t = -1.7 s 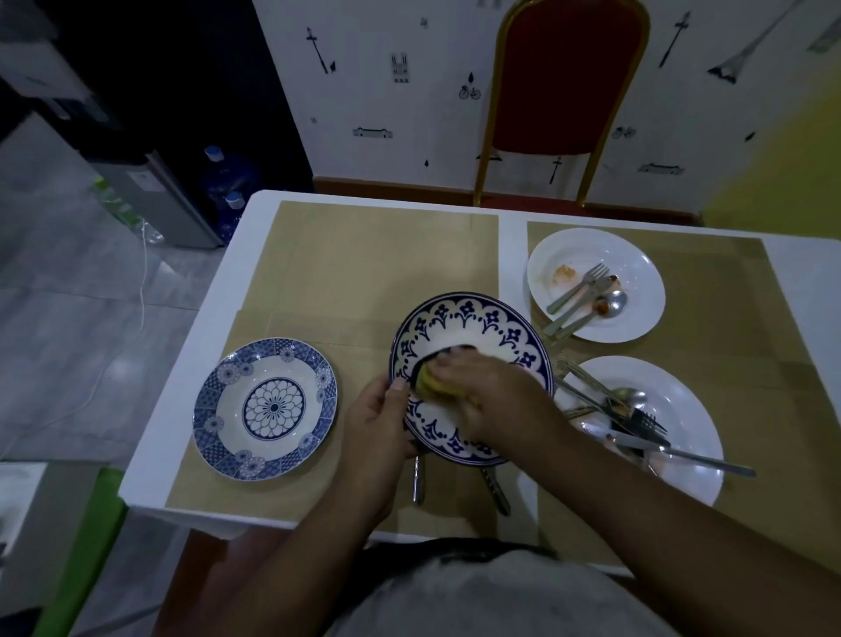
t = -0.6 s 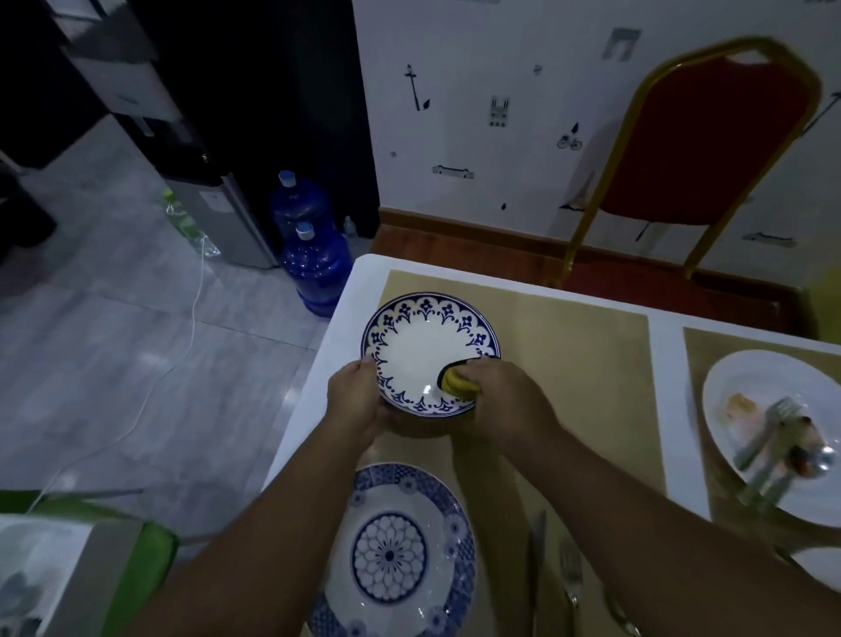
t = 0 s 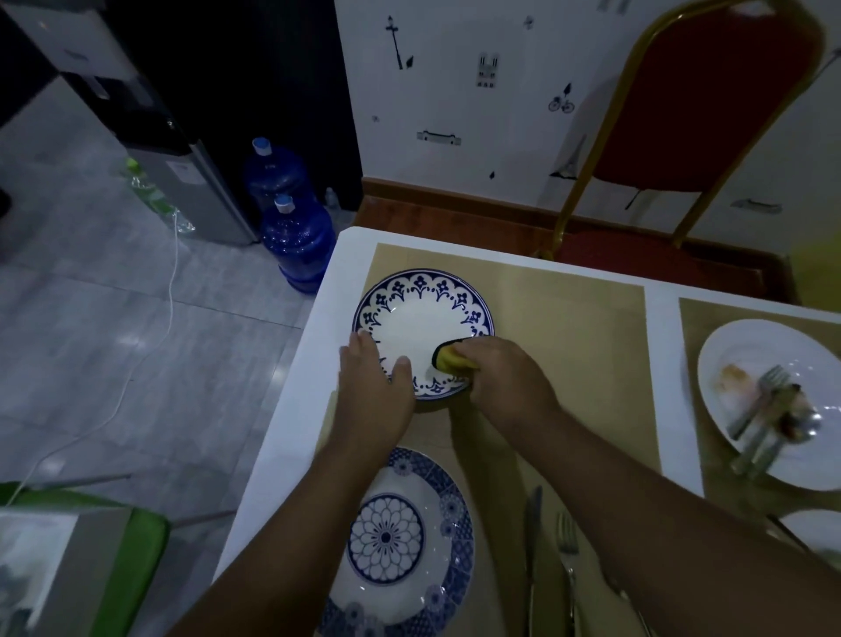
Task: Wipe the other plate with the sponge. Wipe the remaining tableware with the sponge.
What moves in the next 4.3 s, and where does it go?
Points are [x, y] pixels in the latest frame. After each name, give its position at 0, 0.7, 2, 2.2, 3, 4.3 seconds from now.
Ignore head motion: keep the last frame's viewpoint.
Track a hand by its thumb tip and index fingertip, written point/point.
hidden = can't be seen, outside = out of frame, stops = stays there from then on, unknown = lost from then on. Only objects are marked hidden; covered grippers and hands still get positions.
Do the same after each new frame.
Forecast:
yellow sponge with dark edge: [452, 357] [683, 530] outside outside outside outside
left hand: [400, 354]/[364, 327] outside/[637, 580] outside/[804, 587] outside/[822, 589] outside outside
right hand: [478, 376]/[456, 344] [721, 570]/[688, 514] outside outside outside outside

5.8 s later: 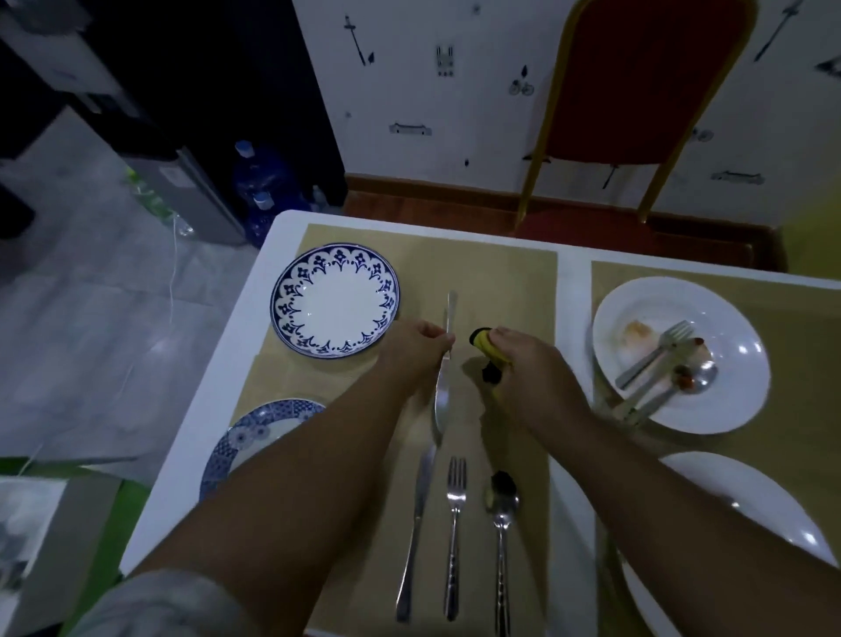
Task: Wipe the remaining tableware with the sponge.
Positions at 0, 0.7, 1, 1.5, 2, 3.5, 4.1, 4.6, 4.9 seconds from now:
yellow sponge with dark edge: [489, 347] [475, 353] [476, 352] [489, 368] [695, 525] [715, 549] [709, 553] [737, 512] [786, 517]
silver table knife: [445, 364] [444, 352] [443, 343] stops
silver fork: [689, 502] [689, 502] [689, 502] [689, 502] [689, 502] [693, 605] [690, 593] [688, 585] [672, 564]
left hand: [454, 336]/[450, 342] [437, 380]/[441, 338] [443, 373]/[441, 334] [465, 398]/[456, 345] [678, 584]/[650, 500] [684, 605]/[714, 604] [691, 612]/[711, 602] [673, 606]/[695, 592] [664, 580]/[678, 580]
right hand: [505, 375]/[492, 328] [486, 387]/[473, 342] [486, 382]/[476, 336] [514, 398]/[493, 353] [722, 573]/[703, 510] [741, 636]/[718, 559] [724, 633]/[703, 570] [745, 582]/[735, 512] [818, 577]/[802, 512]

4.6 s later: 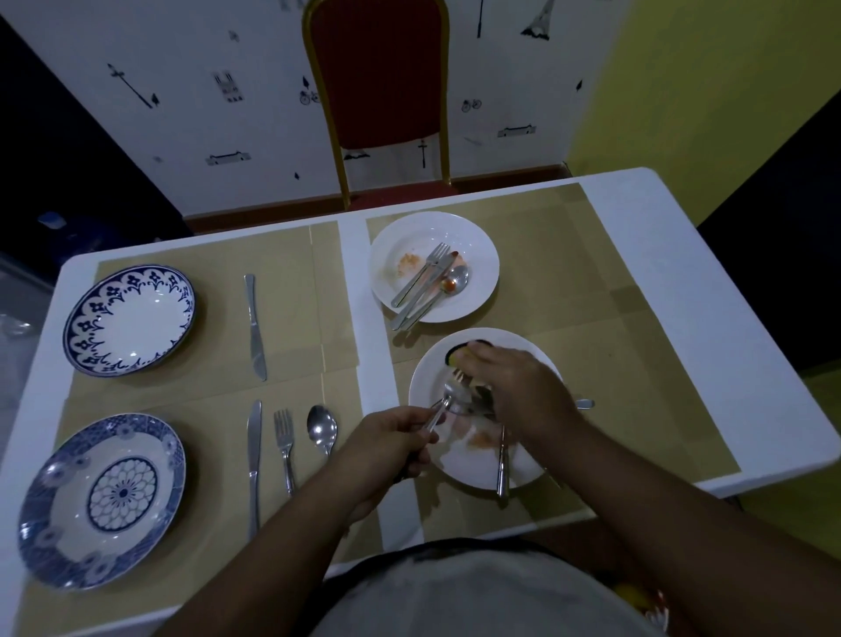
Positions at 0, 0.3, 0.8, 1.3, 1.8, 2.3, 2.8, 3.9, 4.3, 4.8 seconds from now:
yellow sponge with dark edge: [461, 355] [472, 340] [469, 358] [364, 355] [320, 337] [304, 324] [312, 329] [316, 391] [346, 393] [433, 386]
silver fork: [435, 418] [429, 410] [428, 440] [338, 380] [296, 356] [286, 318] [287, 327] stops
left hand: [424, 435]/[441, 421] [421, 422]/[435, 420] [436, 432]/[440, 442] [352, 368]/[346, 363] [294, 339]/[295, 337] [286, 323]/[284, 305] [284, 349]/[284, 313] [290, 469]/[291, 434] [348, 473]/[334, 415] [416, 450]/[406, 404]
right hand: [482, 402]/[457, 354] [502, 372]/[477, 332] [496, 383]/[466, 350] [409, 377]/[356, 351] [363, 353]/[315, 326] [323, 339]/[298, 319] [338, 351]/[306, 327] [341, 410]/[314, 385] [394, 419]/[344, 387] [453, 413]/[430, 384]

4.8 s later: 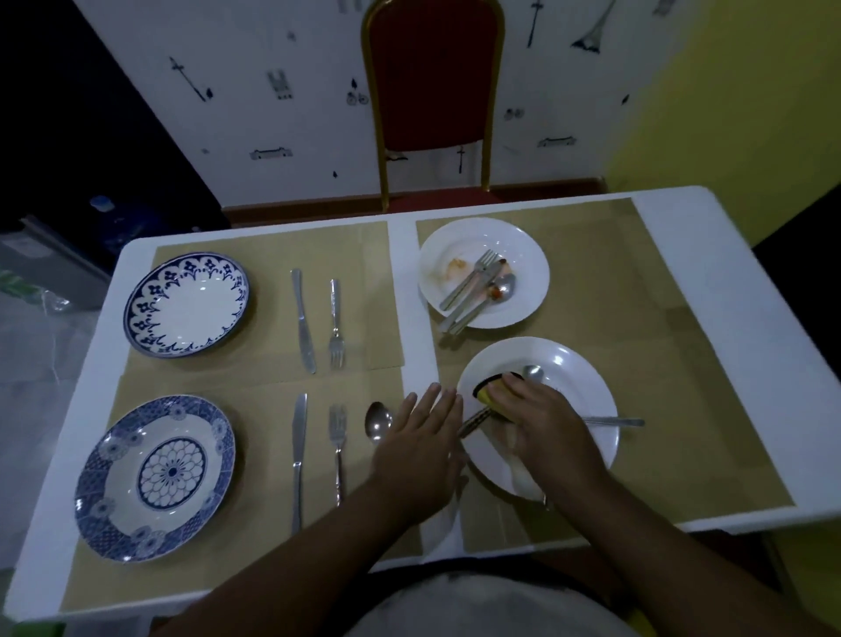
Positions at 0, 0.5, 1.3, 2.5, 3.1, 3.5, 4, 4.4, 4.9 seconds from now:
yellow sponge with dark edge: [489, 391] [559, 398] [545, 393] [561, 362] [525, 402] [558, 374] [554, 375] [551, 386] [482, 404]
silver spoon: [484, 415] [510, 397] [528, 412] [531, 423] [516, 412] [526, 430] [524, 396] [495, 392] [448, 409]
left hand: [467, 455]/[456, 407] [506, 409]/[493, 396] [522, 420]/[537, 423] [525, 420]/[542, 429] [518, 429]/[536, 430] [539, 433]/[536, 439] [522, 366]/[531, 374] [514, 395]/[503, 388] [448, 401]/[450, 401]
right hand: [508, 421]/[486, 390] [572, 434]/[553, 397] [576, 438]/[542, 408] [588, 392]/[559, 349] [548, 437]/[518, 396] [569, 399]/[551, 357] [574, 393]/[545, 354] [559, 408]/[541, 365] [503, 421]/[464, 383]

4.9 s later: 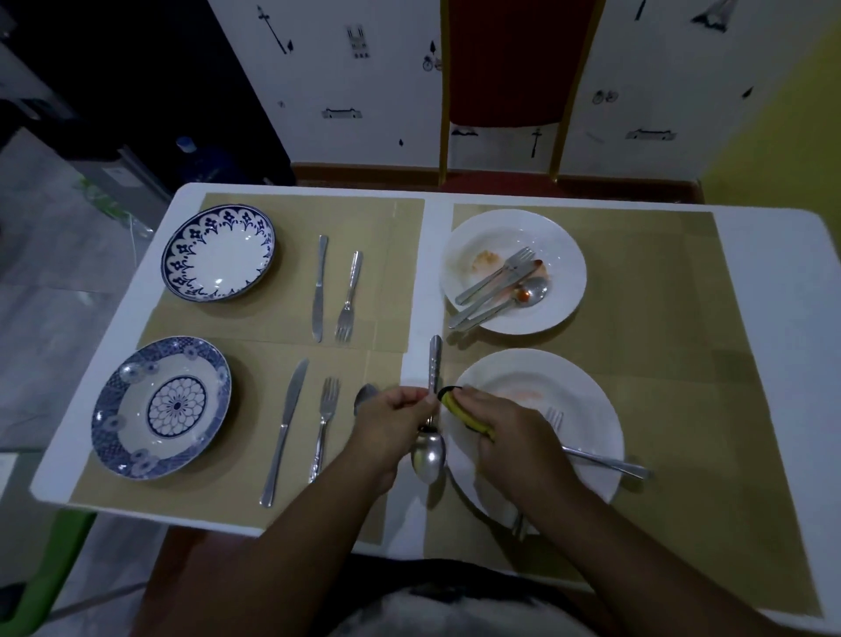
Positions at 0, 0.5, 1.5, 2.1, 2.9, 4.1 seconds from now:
yellow sponge with dark edge: [463, 411] [388, 299] [384, 310] [486, 388] [600, 429] [541, 395]
silver spoon: [432, 407] [386, 294] stops
silver table knife: [578, 454] [578, 454] [578, 454] [578, 454] [561, 448] [490, 483]
left hand: [432, 400]/[435, 400] [375, 290]/[381, 285] [367, 322]/[378, 291] [463, 425]/[460, 381] [583, 442]/[581, 451] [488, 484]/[501, 496]
right hand: [482, 434]/[449, 386] [400, 320]/[386, 280] [396, 336]/[386, 302] [489, 428]/[481, 383] [644, 453]/[592, 414] [574, 430]/[544, 376]

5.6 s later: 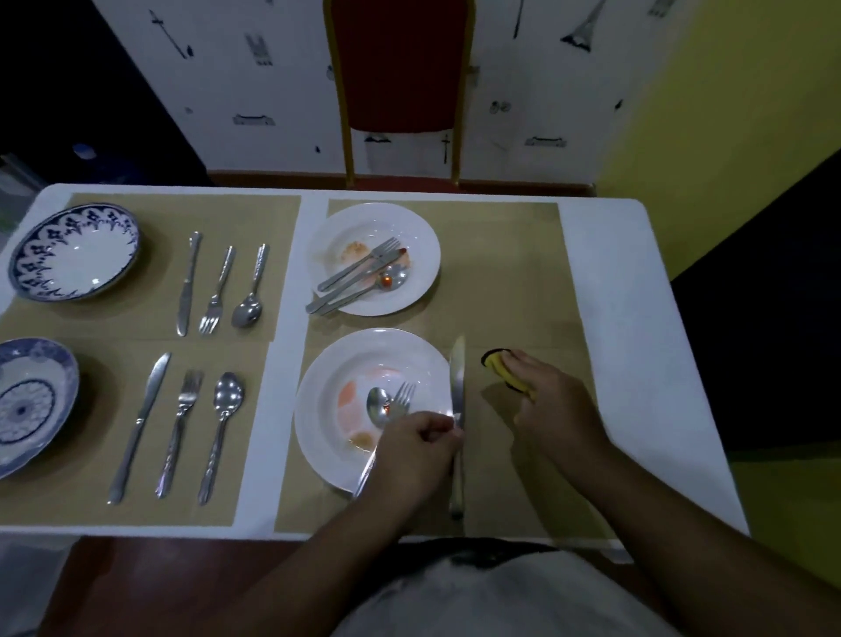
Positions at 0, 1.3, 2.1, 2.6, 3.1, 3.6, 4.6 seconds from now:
yellow sponge with dark edge: [503, 369] [527, 404] [415, 419] [371, 405] [399, 365] [377, 395] [392, 376]
silver table knife: [457, 423] [496, 406] [496, 406] [496, 406] [496, 406] [496, 406] hidden
silver fork: [382, 437] [382, 437] [387, 438] [370, 457] [360, 440] [369, 441] [365, 450]
left hand: [459, 426]/[463, 427] [507, 462]/[500, 415] [387, 446]/[377, 438] [365, 458]/[387, 449] [362, 454]/[373, 441] [375, 447]/[389, 433] [367, 459]/[384, 443]
right hand: [532, 398]/[508, 349] [544, 439]/[527, 385] [431, 442]/[403, 411] [408, 426]/[371, 401] [432, 384]/[398, 345] [425, 418]/[384, 391] [430, 400]/[391, 355]

